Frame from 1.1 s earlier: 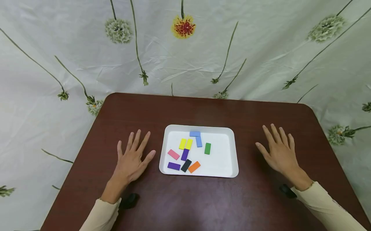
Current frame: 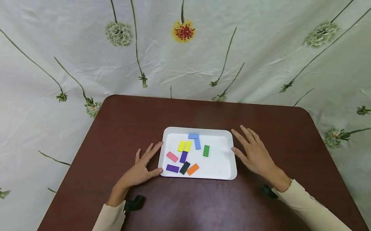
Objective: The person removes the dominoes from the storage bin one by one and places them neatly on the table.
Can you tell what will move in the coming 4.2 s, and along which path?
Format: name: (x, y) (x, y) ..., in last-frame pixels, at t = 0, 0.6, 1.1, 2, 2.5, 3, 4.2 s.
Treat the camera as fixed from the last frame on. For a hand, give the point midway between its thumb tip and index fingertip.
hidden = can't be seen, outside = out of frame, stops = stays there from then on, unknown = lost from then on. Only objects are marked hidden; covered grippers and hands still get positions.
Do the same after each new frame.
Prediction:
green domino: (206, 151) (206, 151) (206, 151) (205, 151) (207, 151) (212, 147) (243, 138)
right hand: (225, 139) (205, 145) (199, 150) (197, 153) (199, 153) (205, 147) (235, 140)

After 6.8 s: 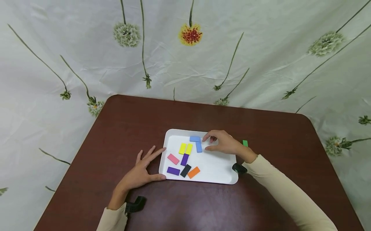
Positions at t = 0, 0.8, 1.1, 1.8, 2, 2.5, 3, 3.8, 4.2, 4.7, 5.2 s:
light blue domino: (199, 147) (199, 147) (199, 148) (201, 149) (202, 150) (212, 145) (235, 139) (254, 145) (254, 147) stops
right hand: (197, 146) (191, 149) (190, 149) (192, 152) (193, 152) (203, 146) (226, 141) (245, 146) (246, 147) (245, 148) (241, 140)

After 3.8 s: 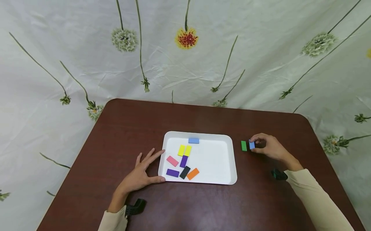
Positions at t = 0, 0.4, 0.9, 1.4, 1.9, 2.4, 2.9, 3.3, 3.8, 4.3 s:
right hand: (243, 146) (244, 148) (243, 148) (239, 141) (215, 139) (195, 140) (189, 142) (190, 142) (187, 142) (187, 146)

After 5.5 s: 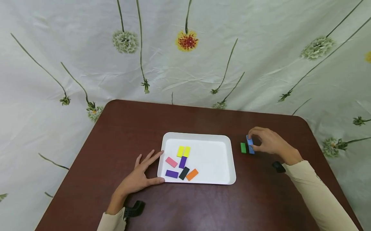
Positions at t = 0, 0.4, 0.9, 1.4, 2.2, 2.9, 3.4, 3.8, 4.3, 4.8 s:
light blue domino: (250, 141) (260, 149) stops
right hand: (243, 143) (252, 150) (251, 151) (251, 151) (252, 152) (252, 151) (237, 144) (215, 142) (190, 149) (181, 152)

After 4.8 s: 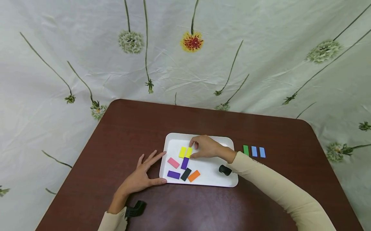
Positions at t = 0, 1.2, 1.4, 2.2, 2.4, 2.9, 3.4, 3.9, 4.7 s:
yellow domino: (189, 153) (193, 151) (197, 149) (242, 141) (255, 144) (273, 152) stops
right hand: (183, 152) (186, 152) (189, 150) (234, 142) (247, 145) (264, 151) (262, 152) (262, 153) (253, 148)

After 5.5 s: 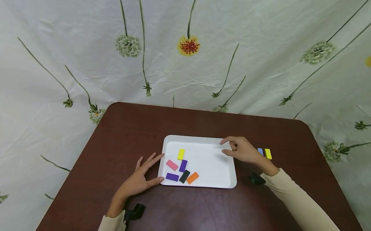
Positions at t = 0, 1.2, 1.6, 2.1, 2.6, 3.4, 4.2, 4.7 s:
yellow domino: (181, 154) (181, 154) (181, 153) (186, 150) (208, 137) (274, 150) (276, 154) (277, 154)
right hand: (214, 148) (173, 154) (174, 154) (178, 150) (200, 139) (264, 150) (268, 153) (268, 154)

